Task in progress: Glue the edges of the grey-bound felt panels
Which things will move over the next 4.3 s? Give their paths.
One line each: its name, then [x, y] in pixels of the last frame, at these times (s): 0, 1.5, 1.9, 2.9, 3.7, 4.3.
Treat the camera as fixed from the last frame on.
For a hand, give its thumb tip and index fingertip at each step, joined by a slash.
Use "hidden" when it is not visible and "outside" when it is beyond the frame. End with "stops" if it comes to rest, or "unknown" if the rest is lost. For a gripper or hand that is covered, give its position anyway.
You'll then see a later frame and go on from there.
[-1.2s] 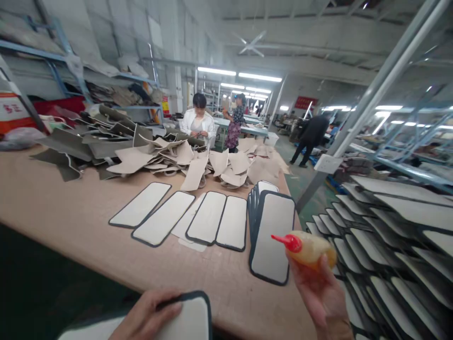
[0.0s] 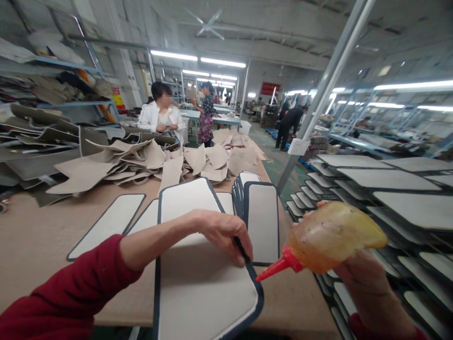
glue bottle with red nozzle: [329, 237] hidden [347, 253] hidden hidden [340, 265]
grey-bound felt panel: [202, 269] [202, 257] [196, 262] [194, 260] [187, 253] [189, 256]
left hand: [242, 269]/[249, 273] [242, 248]/[247, 249] [241, 240]/[239, 242] [234, 226]/[229, 229] [226, 216]/[221, 222] [222, 208]/[217, 213]

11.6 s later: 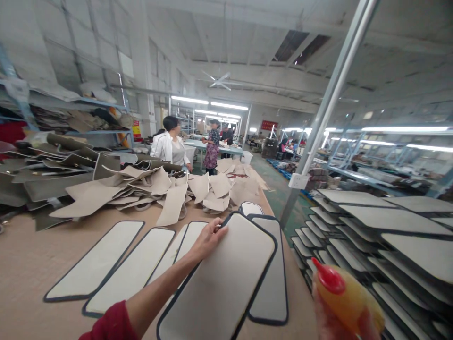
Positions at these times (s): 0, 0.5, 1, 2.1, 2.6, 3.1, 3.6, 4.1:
glue bottle with red nozzle: hidden [369, 296] [340, 271] [353, 297] [326, 288] [301, 271] [298, 276] [300, 282]
grey-bound felt panel: [221, 280] [220, 306] [191, 334] [180, 301] [211, 280] [203, 297] [205, 301] [203, 295]
left hand: [229, 228]/[226, 231] [239, 253]/[234, 255] [240, 279]/[233, 282] [216, 233]/[209, 235] [193, 226]/[195, 227] [196, 229]/[199, 230] [199, 228]/[201, 229] [200, 224]/[201, 225]

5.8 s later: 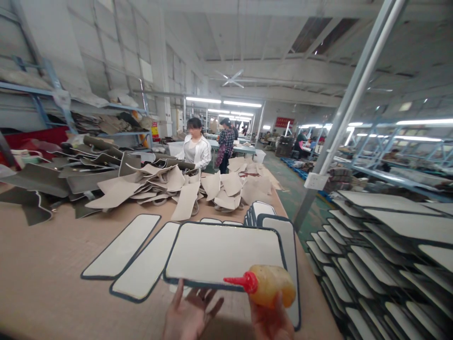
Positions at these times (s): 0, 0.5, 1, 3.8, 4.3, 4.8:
glue bottle with red nozzle: [270, 285] [265, 294] [329, 310] hidden hidden [356, 333]
grey-bound felt panel: [225, 255] [227, 262] [201, 277] [180, 294] [181, 285] [183, 279]
left hand: [188, 275]/[201, 278] [225, 253]/[228, 225] [220, 252]/[229, 245] [200, 267]/[215, 260] [198, 259]/[212, 252] [201, 254]/[211, 247]
right hand: [282, 291]/[273, 278] [277, 301]/[268, 282] [343, 312]/[330, 285] unknown

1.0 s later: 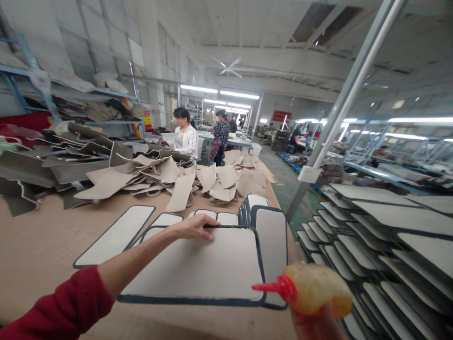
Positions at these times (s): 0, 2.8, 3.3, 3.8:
glue bottle with red nozzle: [314, 290] hidden hidden [336, 309]
grey-bound felt panel: [195, 264] [173, 281] [174, 272] [176, 266]
left hand: [214, 241]/[223, 234] [193, 254]/[209, 248] [191, 248]/[205, 241] [194, 242]/[204, 237]

